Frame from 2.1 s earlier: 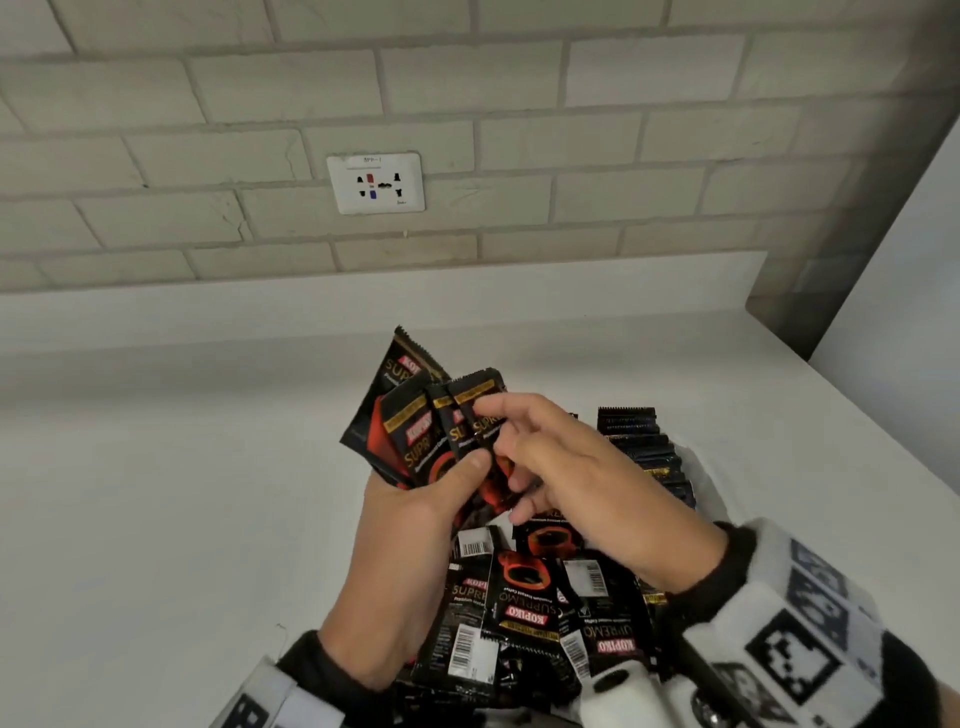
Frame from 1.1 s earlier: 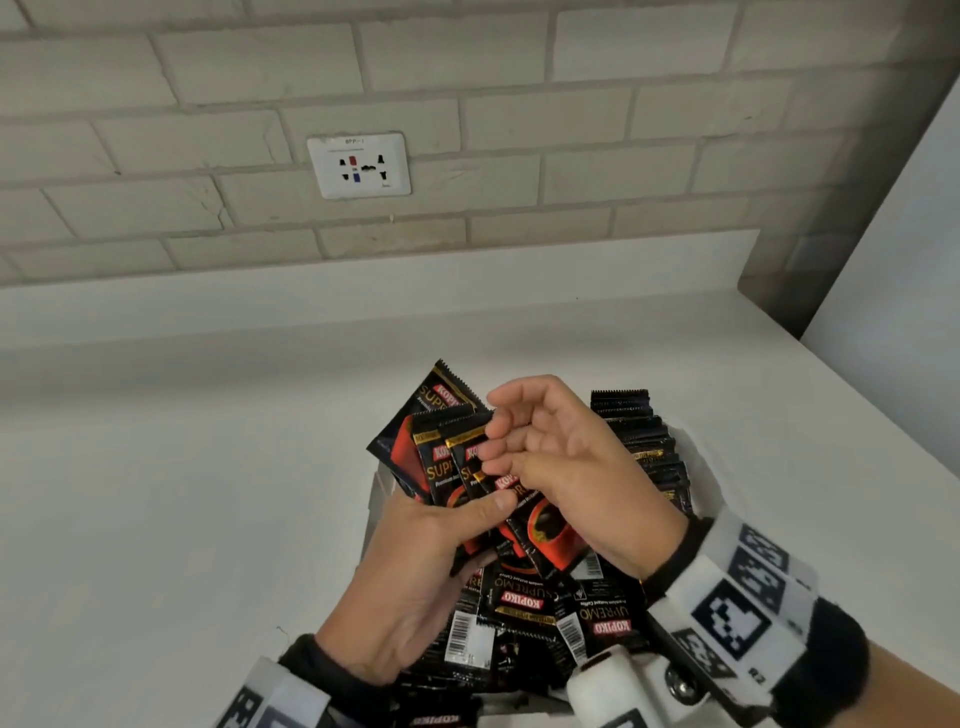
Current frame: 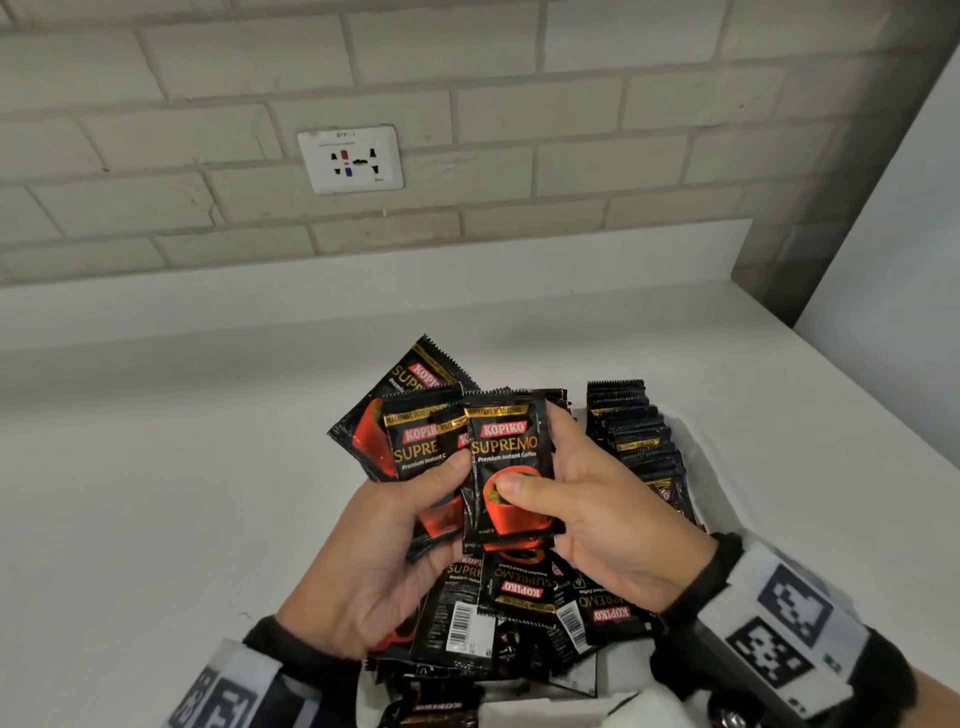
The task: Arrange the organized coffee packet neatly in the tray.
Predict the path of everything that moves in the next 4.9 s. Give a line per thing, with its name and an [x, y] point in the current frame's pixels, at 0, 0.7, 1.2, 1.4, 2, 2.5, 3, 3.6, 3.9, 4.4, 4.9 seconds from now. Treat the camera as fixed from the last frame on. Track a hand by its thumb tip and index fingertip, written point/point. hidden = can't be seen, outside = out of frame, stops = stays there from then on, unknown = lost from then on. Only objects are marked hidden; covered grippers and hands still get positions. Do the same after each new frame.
bunch of black coffee packets: [413, 428] [266, 331] [243, 365] [256, 372] [308, 428] [457, 417] [421, 418] [439, 425] [480, 423] [601, 364] [535, 432]
small stack of black coffee packets: [507, 468] [423, 402] [410, 449] [404, 461] [430, 428] hidden hidden hidden hidden hidden hidden
left hand: [479, 466]/[498, 443] [334, 357]/[335, 320] [306, 387]/[304, 351] [318, 402]/[329, 362] [342, 441]/[356, 434] [491, 445]/[501, 413] [443, 411]/[452, 397] [437, 398]/[463, 399] [487, 413]/[492, 384] [460, 409]/[484, 406] [494, 423]/[478, 392]
right hand: [487, 483]/[483, 402] [419, 387]/[398, 339] [428, 447]/[431, 439] [416, 448]/[422, 442] [430, 406]/[435, 381] [465, 423]/[474, 382] [546, 357]/[539, 351] [628, 302]/[607, 303] [518, 406]/[516, 403] [629, 343]/[587, 313] [536, 414]/[511, 336]

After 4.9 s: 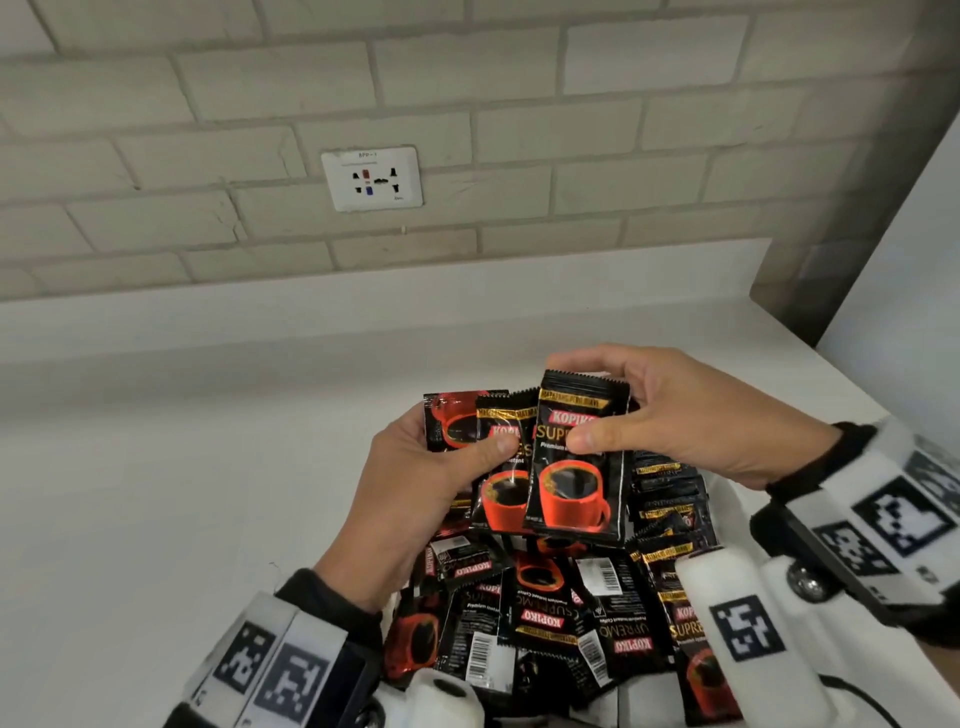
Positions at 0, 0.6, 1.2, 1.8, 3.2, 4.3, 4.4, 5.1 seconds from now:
bunch of black coffee packets: [558, 458] [554, 456] [559, 461] [511, 427] [466, 497] [456, 500] [454, 503] [453, 523]
black Kopiko coffee packet: [454, 422] [438, 429] [472, 435] hidden [354, 457] [455, 379] [459, 377] [485, 389]
left hand: [517, 448]/[499, 416] [450, 397]/[460, 396] [485, 428]/[515, 419] [530, 435]/[525, 395] [373, 527]/[358, 484] [471, 482]/[466, 390] [469, 478]/[466, 387] [456, 491]/[473, 398]
right hand: [559, 440]/[534, 359] [552, 447]/[559, 416] [546, 445]/[556, 409] [524, 400]/[494, 368] [473, 491]/[461, 464] [464, 489]/[451, 442] [460, 494]/[459, 454] [398, 643]/[432, 557]

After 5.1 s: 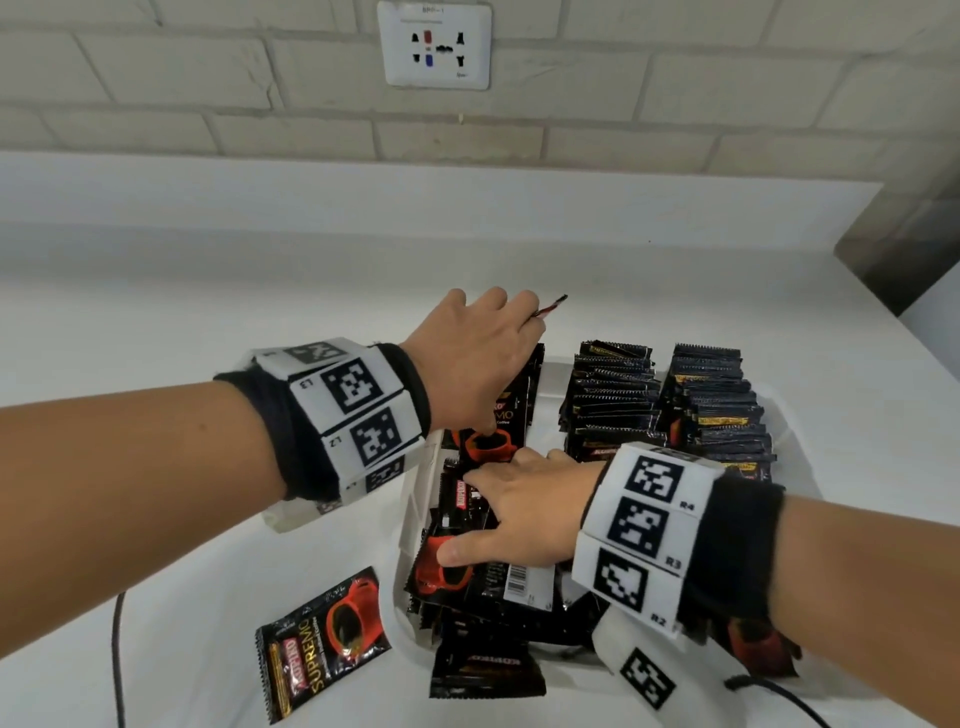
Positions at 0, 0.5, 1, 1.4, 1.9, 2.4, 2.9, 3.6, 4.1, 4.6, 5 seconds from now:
black Kopiko coffee packet: [546, 309] [543, 314] [500, 225] [641, 431] [570, 350] [494, 451] [486, 470] [485, 462] [485, 462] [485, 462] hidden
black Kopiko coffee packet: [321, 642] [321, 642] [321, 642] [321, 642] [321, 642] [321, 642] [321, 642] [324, 637] [319, 555] [313, 459] [523, 409]
handful of black coffee packets: hidden hidden hidden hidden hidden hidden hidden [592, 563] [611, 502] [635, 424] [720, 412]
left hand: [500, 414]/[530, 317] [510, 421]/[538, 322] [490, 241]/[550, 215] [616, 440]/[677, 300] [529, 407]/[511, 334] [489, 422]/[496, 402] [500, 416]/[492, 364] outside/[312, 584] unknown
right hand: [433, 555]/[465, 477] [438, 540]/[447, 490] [743, 380]/[692, 358] [700, 429]/[705, 348] [608, 340]/[606, 324] [706, 364]/[718, 306] [930, 559]/[795, 399] [616, 648]/[556, 526] unknown

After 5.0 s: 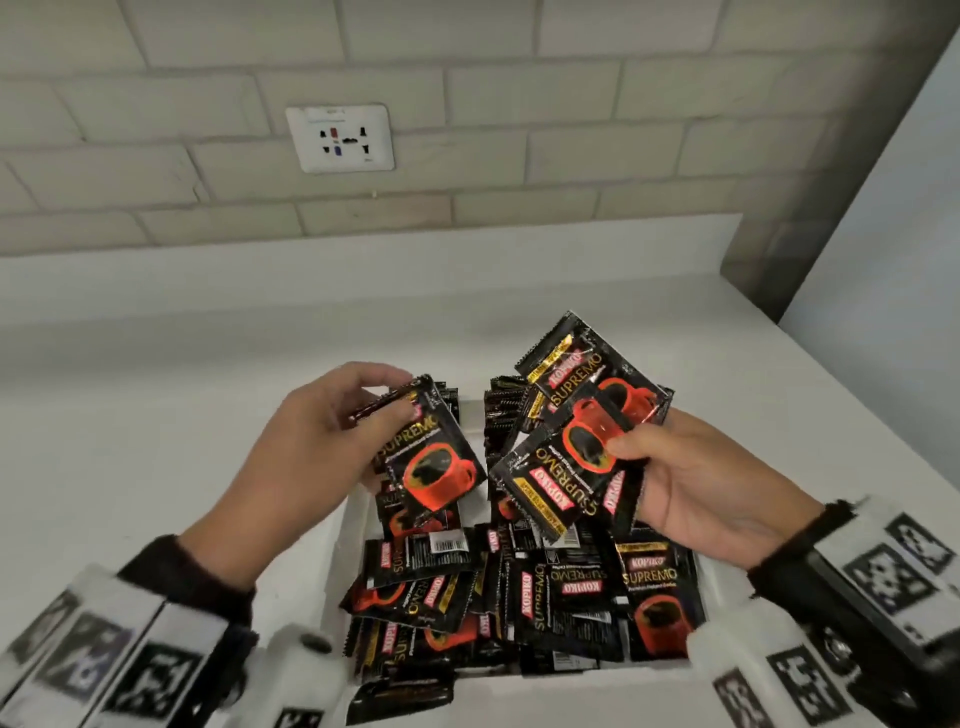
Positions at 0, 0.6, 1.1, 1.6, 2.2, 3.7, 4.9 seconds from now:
black Kopiko coffee packet: [422, 446] [558, 387] [501, 376] [435, 374] hidden hidden hidden
handful of black coffee packets: [582, 425] [624, 381] [628, 390] [607, 412] [512, 450] [456, 402] [496, 423]
left hand: [415, 401]/[421, 384] [528, 415]/[510, 374] [466, 396]/[427, 348] [407, 354]/[408, 332] [456, 364]/[474, 344] [433, 370]/[382, 311] [491, 431]/[503, 403]
right hand: [596, 448]/[558, 409] [590, 409]/[577, 373] [617, 402]/[603, 361] [597, 420]/[577, 394] [506, 477]/[481, 491] [502, 423]/[490, 470] [541, 401]/[536, 379]

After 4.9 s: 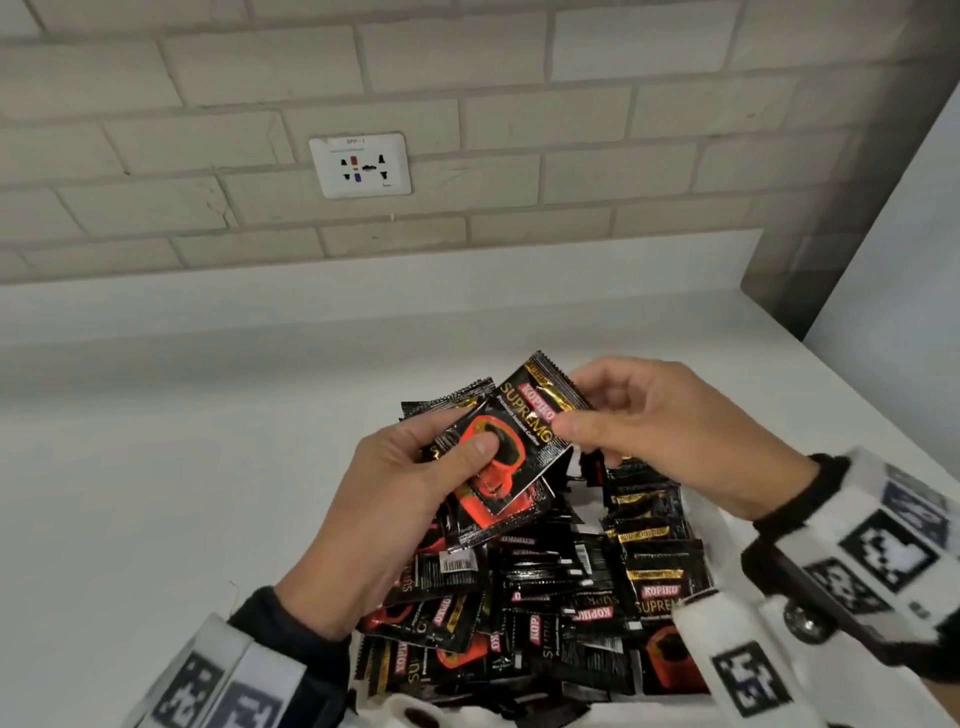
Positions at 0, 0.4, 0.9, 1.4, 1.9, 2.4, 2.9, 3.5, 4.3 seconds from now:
handful of black coffee packets: [502, 447] [488, 447] [448, 401] [427, 442] [424, 494] [418, 505] [405, 524] [411, 534] [411, 534]
left hand: [496, 456]/[509, 427] [527, 429]/[506, 386] [465, 378]/[373, 254] [466, 429]/[341, 266] [445, 637]/[460, 603] [494, 656]/[470, 558] [492, 615]/[490, 610] [447, 577]/[451, 596] [450, 584]/[463, 597]
right hand: [547, 427]/[543, 404] [497, 420]/[496, 375] [434, 382]/[418, 335] [435, 430]/[385, 349] [434, 471]/[403, 440] [427, 505]/[394, 461] [412, 496]/[395, 487] [493, 568]/[470, 558] [602, 630]/[581, 581]

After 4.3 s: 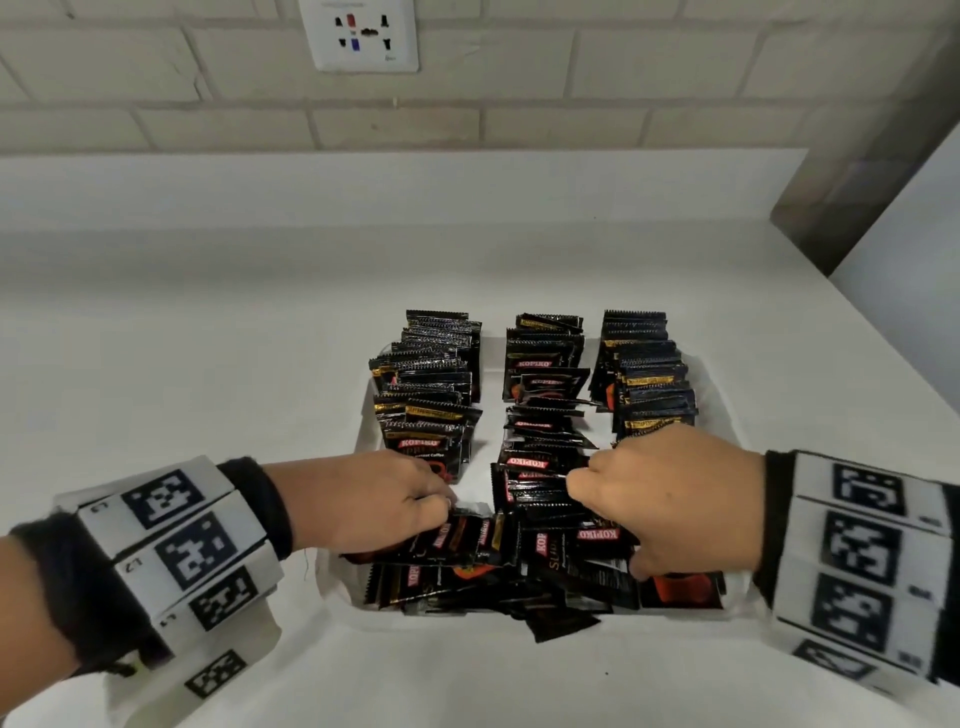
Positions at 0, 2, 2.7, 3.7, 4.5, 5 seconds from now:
loose bunch of black coffee packets: [585, 552] [570, 544] [560, 535] [563, 445] [550, 414] [558, 388]
black Kopiko coffee packet: hidden hidden hidden [577, 445] [545, 415] [596, 404]
left hand: [454, 497]/[465, 511] [434, 429]/[469, 421] [447, 411]/[489, 387] [440, 427]/[478, 400] [546, 357]/[587, 389] [543, 394]/[556, 384]
right hand: [608, 547]/[590, 501] [558, 498]/[532, 458] [553, 509]/[529, 448] [549, 436]/[544, 400] [554, 408]/[532, 374] [606, 379]/[614, 378]

